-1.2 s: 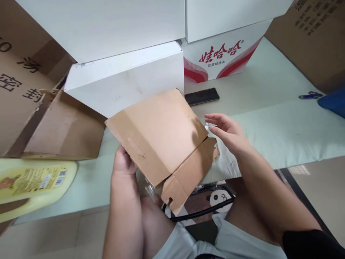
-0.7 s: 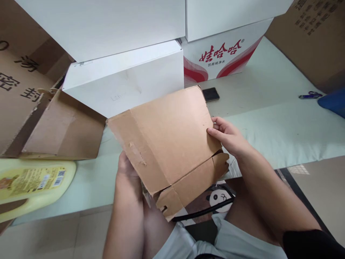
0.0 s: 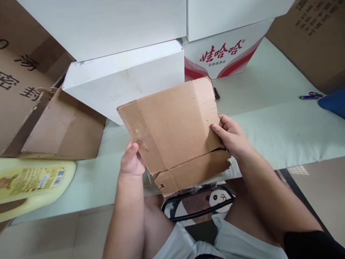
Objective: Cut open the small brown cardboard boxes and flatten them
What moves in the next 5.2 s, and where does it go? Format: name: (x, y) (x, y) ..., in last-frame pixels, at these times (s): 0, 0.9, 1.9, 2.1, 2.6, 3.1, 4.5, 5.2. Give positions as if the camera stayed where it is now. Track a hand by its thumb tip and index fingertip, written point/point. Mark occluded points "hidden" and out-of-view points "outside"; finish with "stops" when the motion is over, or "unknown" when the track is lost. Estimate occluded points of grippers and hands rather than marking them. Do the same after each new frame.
worn brown cardboard box: (174, 135) (160, 122) (162, 123) (162, 123) (164, 130) (161, 126) (181, 100) (327, 47)
left hand: (136, 141)/(142, 131) (130, 135)/(130, 127) (122, 136)/(128, 127) (123, 135)/(128, 127) (128, 135)/(133, 126) (136, 139)/(135, 132) (152, 132)/(153, 130) (154, 139)/(141, 149)
right hand: (210, 123)/(208, 121) (204, 137)/(200, 128) (205, 135)/(203, 128) (205, 136)/(203, 128) (200, 138)/(197, 132) (203, 134)/(199, 130) (199, 144)/(197, 144) (290, 92)/(313, 89)

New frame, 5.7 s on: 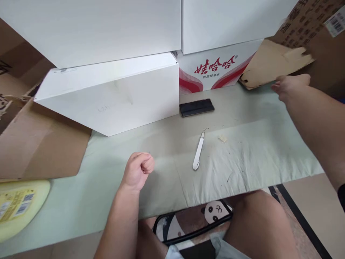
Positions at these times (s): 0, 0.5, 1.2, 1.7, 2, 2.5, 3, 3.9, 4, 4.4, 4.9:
small taped brown cardboard box: (43, 142) (43, 142) (43, 142) (54, 153) (69, 164) (150, 197) (163, 190) (165, 188) (165, 184) (146, 179) (180, 165)
left hand: (153, 156)/(136, 167) (119, 170)/(107, 180) (96, 182)/(79, 198) (83, 199)/(53, 220) unknown
right hand: (274, 80)/(276, 77) (217, 110)/(215, 109) outside (34, 166)/(28, 175) (48, 192)/(53, 205) (158, 230)/(165, 253) (186, 209)/(188, 236) (185, 201)/(169, 186) (192, 197)/(174, 175) (182, 202)/(163, 183) (215, 165)/(199, 151)

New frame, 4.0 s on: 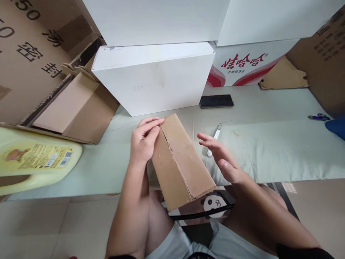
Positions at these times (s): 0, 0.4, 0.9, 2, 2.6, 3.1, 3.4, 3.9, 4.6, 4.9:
small taped brown cardboard box: (181, 162) (165, 154) (198, 146) (203, 143) (198, 142) (195, 142) (195, 142) (196, 142) (199, 142) (202, 143)
white utility knife: (215, 138) (215, 138) hidden hidden hidden hidden (215, 134) (243, 134) (257, 136) (256, 146)
left hand: (158, 126)/(164, 122) (136, 122)/(141, 116) (162, 126)/(164, 118) (181, 137)/(180, 158) (187, 142)/(188, 127) (184, 142)/(185, 125) (183, 141)/(185, 125) (184, 141)/(185, 125) (188, 141)/(188, 126) (191, 141)/(190, 126)
right hand: (216, 164)/(200, 146) (202, 172)/(193, 150) (243, 139)/(224, 131) (226, 130)/(221, 115) (222, 130)/(209, 123) (212, 140)/(213, 130) (211, 144)/(208, 140) (235, 134)/(233, 127) (251, 128)/(250, 131) (259, 141)/(236, 135)

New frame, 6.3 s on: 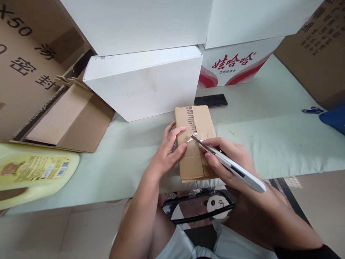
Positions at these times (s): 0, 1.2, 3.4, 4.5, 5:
small taped brown cardboard box: (196, 143) (197, 144) hidden (179, 129) (174, 120)
white utility knife: (231, 165) (230, 166) (209, 146) stops
right hand: (206, 153)/(202, 149) (209, 149)/(206, 147) (214, 139)/(205, 132) (223, 151)/(208, 136) (216, 134)/(218, 133)

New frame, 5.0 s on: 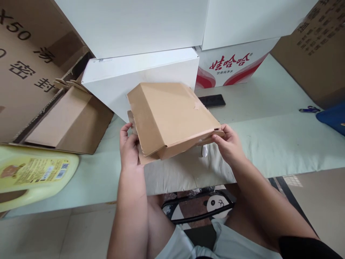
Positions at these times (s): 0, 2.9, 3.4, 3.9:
small taped brown cardboard box: (171, 121) (187, 171) stops
left hand: (143, 128)/(131, 126) (156, 130)/(157, 129) unknown
right hand: (213, 134)/(216, 133) (220, 133)/(207, 131) (220, 133)/(207, 135) (223, 130)/(213, 139)

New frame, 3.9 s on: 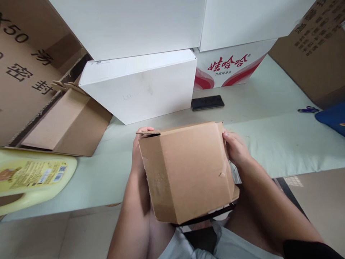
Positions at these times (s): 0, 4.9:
left hand: (153, 132)/(152, 131) (148, 126)/(148, 130)

